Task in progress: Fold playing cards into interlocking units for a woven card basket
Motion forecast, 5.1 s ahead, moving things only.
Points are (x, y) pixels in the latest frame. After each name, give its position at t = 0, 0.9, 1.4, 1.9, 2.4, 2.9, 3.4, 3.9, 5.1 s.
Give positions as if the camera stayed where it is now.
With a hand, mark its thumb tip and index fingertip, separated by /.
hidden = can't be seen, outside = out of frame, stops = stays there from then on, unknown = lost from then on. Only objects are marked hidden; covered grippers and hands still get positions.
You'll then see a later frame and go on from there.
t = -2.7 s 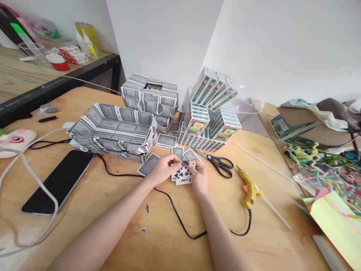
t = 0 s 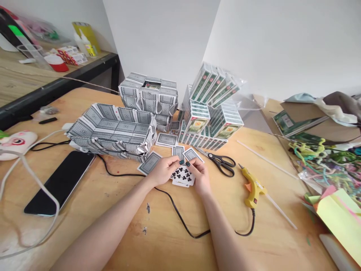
pair of playing cards (ten of clubs and king): (183, 175) (180, 175) (180, 176) (179, 176) (178, 175) (178, 179) (177, 178) (181, 172) (182, 178)
right hand: (188, 165)/(189, 169) (184, 165)/(187, 170) (184, 166)/(186, 170) (182, 166)/(184, 169) (181, 166)/(183, 169) (182, 169)/(181, 170) (185, 171)/(180, 168) (187, 162)/(185, 165) (187, 164)/(189, 172)

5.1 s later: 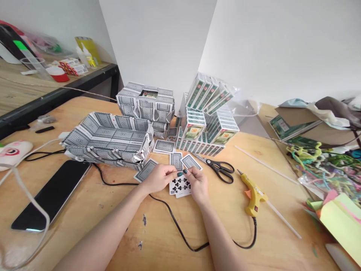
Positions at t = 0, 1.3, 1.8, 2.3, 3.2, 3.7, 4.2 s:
pair of playing cards (ten of clubs and king): (180, 185) (182, 169) (182, 169) (182, 164) (185, 164) stops
left hand: (179, 174)/(175, 181) (177, 168)/(177, 169) (177, 169)/(175, 171) (174, 166)/(173, 169) (177, 169)/(177, 171) stops
right hand: (185, 170)/(188, 179) (189, 166)/(187, 169) (189, 166)/(187, 170) (189, 168)/(186, 164) (189, 170)/(188, 166) (191, 170)/(189, 171) (191, 169)/(189, 171)

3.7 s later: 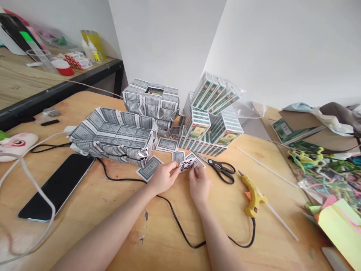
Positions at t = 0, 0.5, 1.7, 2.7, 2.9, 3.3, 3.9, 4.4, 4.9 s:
left hand: (180, 169)/(180, 172) (180, 169)/(181, 171) (180, 173)/(182, 174) (178, 169)/(179, 173) (176, 168)/(176, 174) (178, 169)/(176, 175) (178, 169)/(176, 178) (180, 171)/(176, 179) (182, 173)/(181, 178)
right hand: (193, 169)/(191, 170) (193, 168)/(190, 170) (194, 168)/(192, 167) (194, 167)/(190, 167) (191, 168)/(187, 168) (191, 170)/(188, 168) (190, 170)/(187, 169) (191, 170)/(191, 162) (192, 169)/(190, 166)

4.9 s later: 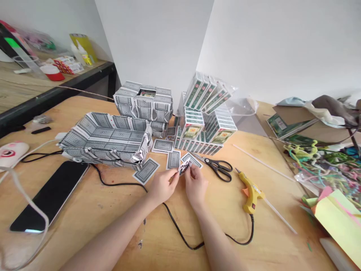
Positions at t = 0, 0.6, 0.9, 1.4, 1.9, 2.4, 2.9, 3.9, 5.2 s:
pair of playing cards (ten of clubs and king): (184, 167) (186, 169) (183, 167) (181, 169) (178, 170) (172, 171) (171, 172) (176, 169) (178, 169)
left hand: (178, 174)/(178, 180) (180, 177)/(178, 186) (180, 171)/(175, 177) (180, 172)/(177, 175) (172, 168)/(170, 176) (184, 175)/(182, 171) (181, 171)/(183, 172) (175, 169)/(178, 167) (173, 170)/(177, 165)
right hand: (188, 169)/(187, 166) (193, 166)/(190, 172) (198, 162)/(187, 166) (189, 165)/(181, 166) (180, 167)/(174, 172) (174, 174)/(169, 185) (172, 175)/(169, 188) (186, 170)/(179, 168) (187, 173)/(184, 168)

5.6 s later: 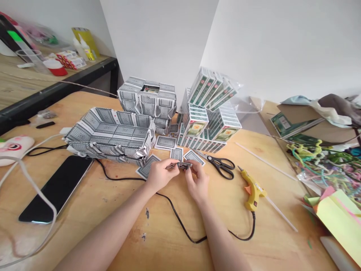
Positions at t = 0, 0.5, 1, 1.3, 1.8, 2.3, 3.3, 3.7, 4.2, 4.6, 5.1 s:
left hand: (176, 167)/(179, 162) (176, 168)/(179, 163) (178, 167)/(181, 163) (177, 166)/(179, 163) (176, 167)/(179, 164) (177, 169)/(180, 164) (178, 159)/(179, 151) (179, 162)/(180, 150) (178, 161)/(178, 154) (177, 162)/(179, 157) (177, 162)/(180, 154)
right hand: (189, 169)/(187, 164) (193, 166)/(190, 168) (193, 165)/(190, 167) (191, 165)/(190, 168) (191, 165)/(189, 168) (193, 164)/(191, 166) (191, 166)/(193, 151) (190, 164)/(191, 154) (190, 163)/(188, 157) (190, 164)/(190, 165) (189, 165)/(188, 164)

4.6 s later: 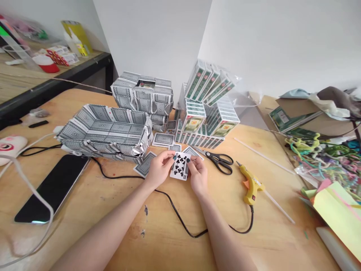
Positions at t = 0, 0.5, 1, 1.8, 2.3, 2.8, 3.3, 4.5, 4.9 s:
pair of playing cards (ten of clubs and king): (180, 166) (178, 165) (178, 166) (178, 168) (176, 171) (171, 172) (170, 168) (174, 171) (174, 171)
left hand: (175, 159)/(176, 154) (174, 159)/(178, 151) (174, 160)/(178, 151) (173, 160)/(177, 158) (170, 161)/(175, 163) (169, 159)/(177, 160) (176, 159)/(175, 158) (179, 162)/(179, 162) (179, 160)/(180, 163)
right hand: (188, 161)/(188, 161) (187, 162)/(186, 160) (187, 161)/(185, 159) (186, 163)/(184, 161) (186, 163)/(184, 164) (180, 167)/(182, 169) (176, 165)/(178, 167) (180, 167)/(178, 172) (181, 168)/(180, 174)

